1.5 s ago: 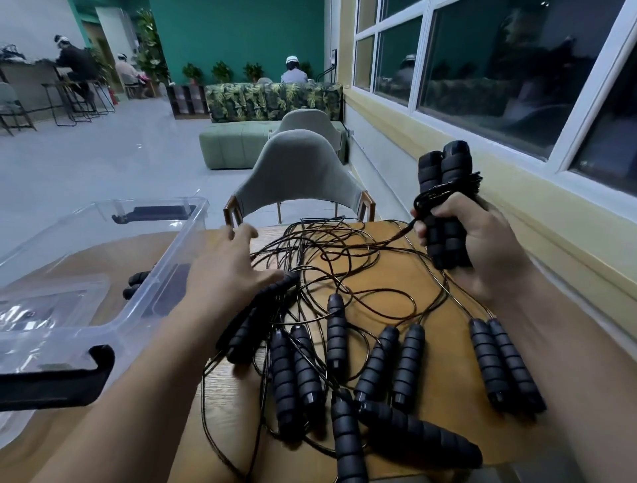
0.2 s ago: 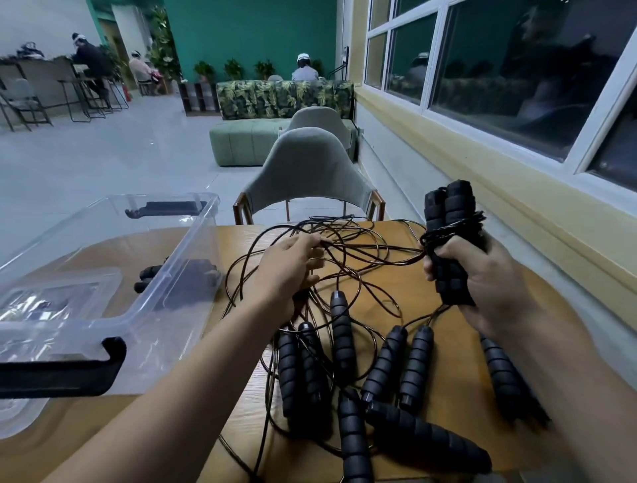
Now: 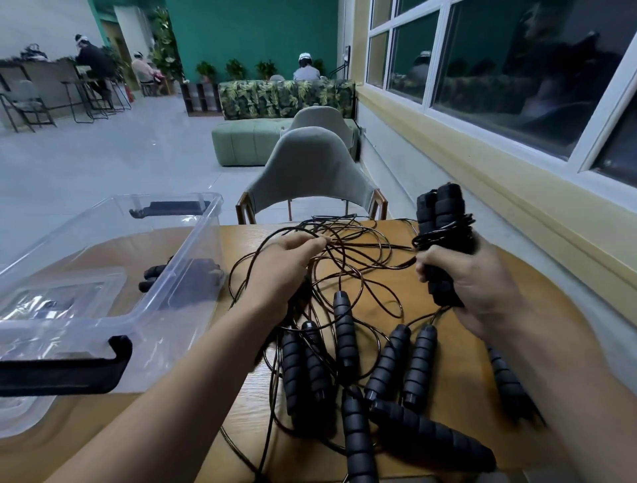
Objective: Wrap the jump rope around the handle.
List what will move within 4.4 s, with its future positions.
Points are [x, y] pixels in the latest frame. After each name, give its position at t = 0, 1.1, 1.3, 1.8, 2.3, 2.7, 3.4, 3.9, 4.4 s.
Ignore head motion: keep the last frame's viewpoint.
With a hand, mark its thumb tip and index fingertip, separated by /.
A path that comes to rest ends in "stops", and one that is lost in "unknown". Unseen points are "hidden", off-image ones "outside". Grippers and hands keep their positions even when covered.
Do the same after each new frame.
black jump rope with cord wound around its paired handles: [444, 242] [377, 236] [391, 246] [389, 246] [388, 251] [393, 250] [399, 242] [408, 239] [387, 245]
black foam jump rope handle: hidden hidden [285, 285] [304, 304] stops
left hand: [324, 237]/[330, 241] [335, 237]/[336, 239] [285, 189]/[297, 191] [326, 239]/[324, 241] [333, 215]/[335, 220] [233, 180]/[244, 187] [292, 230]/[273, 275] [252, 259]/[254, 268] [354, 258]/[339, 277]
right hand: [419, 256]/[422, 246] [355, 260]/[363, 242] [368, 268]/[378, 250] [369, 270]/[376, 254] [371, 274]/[379, 258] [376, 274]/[382, 257] [381, 265]/[391, 248] [385, 260]/[395, 245] [365, 270]/[377, 255]

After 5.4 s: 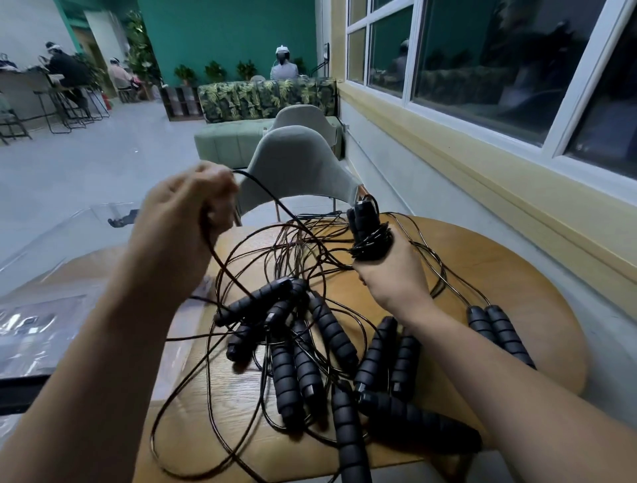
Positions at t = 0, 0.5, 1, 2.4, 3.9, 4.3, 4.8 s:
black jump rope with cord wound around its paired handles: [368, 241] [385, 234] [365, 245] [355, 248] [388, 222] [371, 228] [374, 233]
left hand: [224, 178]/[226, 192] [233, 245]/[243, 208] [343, 259]/[332, 267] [314, 258]/[322, 241] [268, 216]/[276, 174] [345, 243]/[334, 238] [308, 97]/[315, 126]
right hand: [357, 262]/[368, 248] [366, 254]/[378, 239] [341, 266]/[356, 250] [341, 273]/[353, 258] [366, 246]/[377, 229] [356, 254]/[369, 238] [356, 256]/[368, 237]

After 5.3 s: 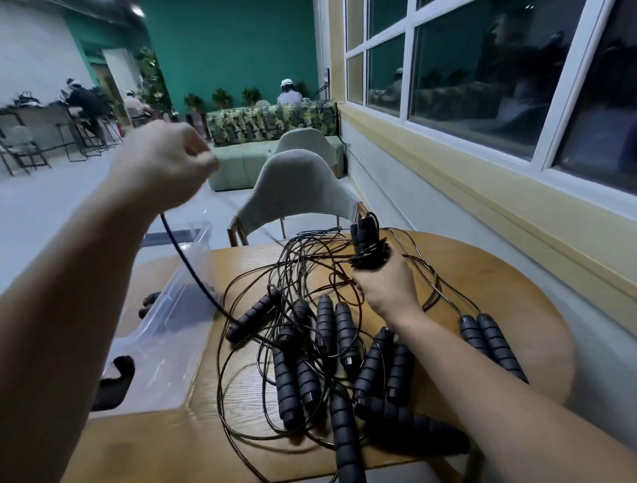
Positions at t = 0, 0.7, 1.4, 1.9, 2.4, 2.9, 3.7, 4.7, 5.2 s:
black jump rope with cord wound around its paired handles: [368, 252] [363, 253] [375, 252] [369, 254] [360, 257] [360, 261] [359, 260] [359, 261] [352, 266]
black foam jump rope handle: [324, 325] [324, 325] [324, 325] [324, 325] [324, 325] [330, 294] [331, 301] [328, 283] [324, 293]
left hand: [222, 151]/[214, 154] [344, 278]/[336, 269] [211, 142]/[203, 146] [305, 230]/[307, 218] [334, 259]/[332, 250] [243, 141]/[233, 127] [342, 246]/[337, 246] [231, 105]/[227, 113] [300, 214]/[317, 209]
right hand: [352, 268]/[362, 256] [351, 272]/[359, 258] [360, 273]/[369, 257] [354, 272]/[364, 258] [349, 278]/[359, 264] [349, 283]/[357, 266] [350, 283]/[358, 269] [350, 284]/[358, 268] [341, 290]/[350, 273]

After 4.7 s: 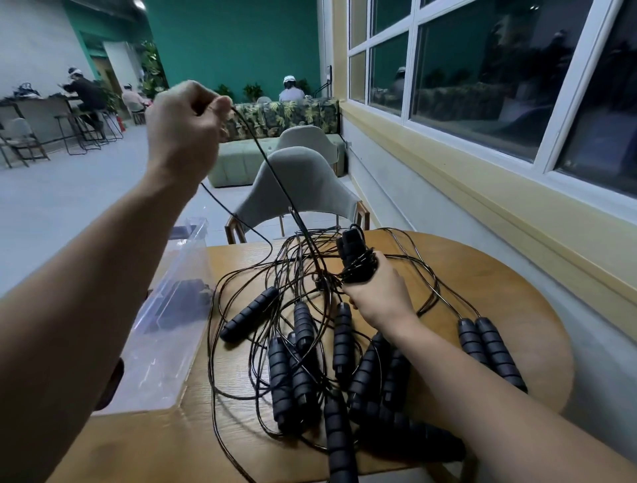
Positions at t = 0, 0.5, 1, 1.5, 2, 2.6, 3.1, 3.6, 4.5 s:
black jump rope with cord wound around its paired handles: [356, 262] [349, 267] [352, 267] [364, 259] [358, 262] [353, 263] [348, 260] [349, 257] [297, 270]
left hand: [227, 99]/[222, 107] [297, 213]/[314, 208] [332, 256]/[343, 233] [329, 286]/[319, 278] [342, 259]/[330, 272] [329, 292]/[321, 289] [312, 227]/[313, 232] [321, 228]/[321, 236] [285, 300]/[261, 296]
right hand: [347, 286]/[355, 269] [337, 291]/[346, 274] [343, 289]/[353, 277] [347, 283]/[357, 265] [350, 283]/[356, 269] [337, 286]/[348, 269] [333, 287]/[343, 268] [332, 282]/[340, 264] [285, 294]/[297, 278]

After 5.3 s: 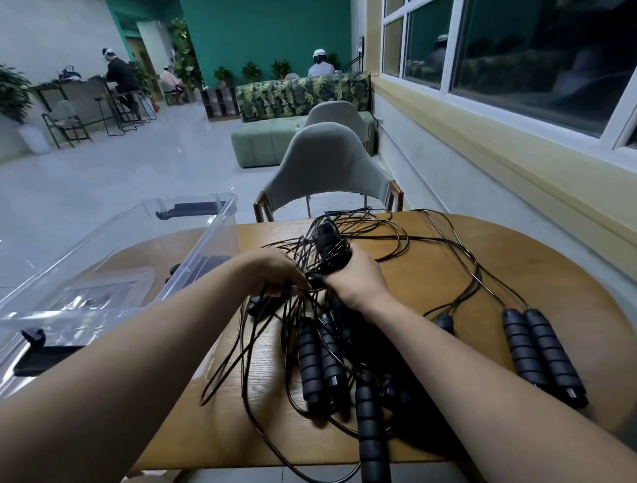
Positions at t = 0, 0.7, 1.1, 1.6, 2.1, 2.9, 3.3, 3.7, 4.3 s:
black jump rope with cord wound around its paired handles: [331, 253] [357, 236] [356, 241] [366, 237] [372, 243] [373, 244] [391, 245] [394, 230] [421, 154]
black foam jump rope handle: [316, 286] [335, 263] [335, 266] [341, 265] [340, 260] [336, 251] [303, 174] [299, 247] hidden
black foam jump rope handle: [383, 322] [383, 322] [383, 322] [383, 322] [383, 322] [383, 322] [383, 322] [383, 322] [384, 273]
left hand: [306, 291]/[305, 290] [327, 277]/[327, 272] [330, 269]/[320, 247] [335, 248]/[328, 249] [320, 238]/[314, 240] [330, 247]/[328, 233] [293, 203]/[286, 206] [306, 231]/[281, 224] [317, 210]/[324, 214]
right hand: [319, 276]/[331, 258] [341, 259]/[356, 244] [342, 262]/[354, 247] [347, 258]/[361, 242] [363, 264]/[372, 249] [363, 263]/[373, 250] [375, 267]/[376, 262] [378, 254]/[382, 242] [402, 192]/[401, 179]

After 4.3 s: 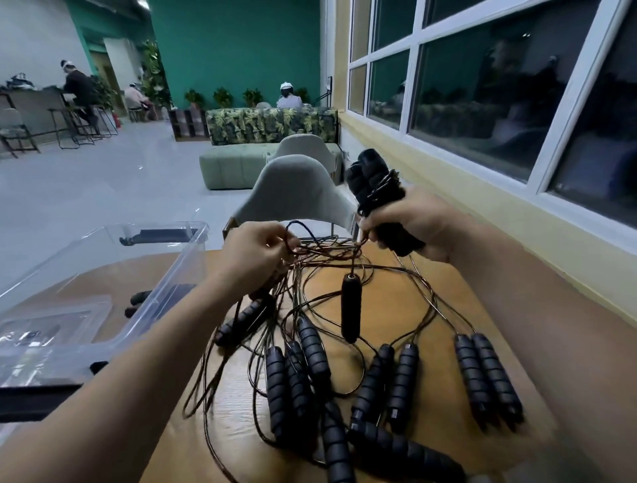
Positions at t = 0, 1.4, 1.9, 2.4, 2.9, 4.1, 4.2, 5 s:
black jump rope with cord wound around its paired handles: [381, 199] [363, 175] [371, 192] [376, 226] [391, 210] [344, 249] [345, 253] [326, 292]
black foam jump rope handle: [350, 308] [316, 345] [310, 309] [285, 263] [284, 299] [276, 297] [276, 297] hidden
left hand: [288, 243]/[296, 248] [341, 276]/[328, 270] [298, 291]/[312, 291] [307, 263]/[285, 220] [282, 294]/[286, 274] [326, 329]/[310, 346] [317, 332]/[312, 341] [302, 294]/[297, 302]
right hand: [366, 232]/[365, 219] [343, 206]/[343, 195] [351, 223]/[351, 212] [350, 249]/[346, 234] [365, 229]/[363, 220] [323, 275]/[327, 260] [324, 280]/[328, 266] [306, 312]/[307, 305]

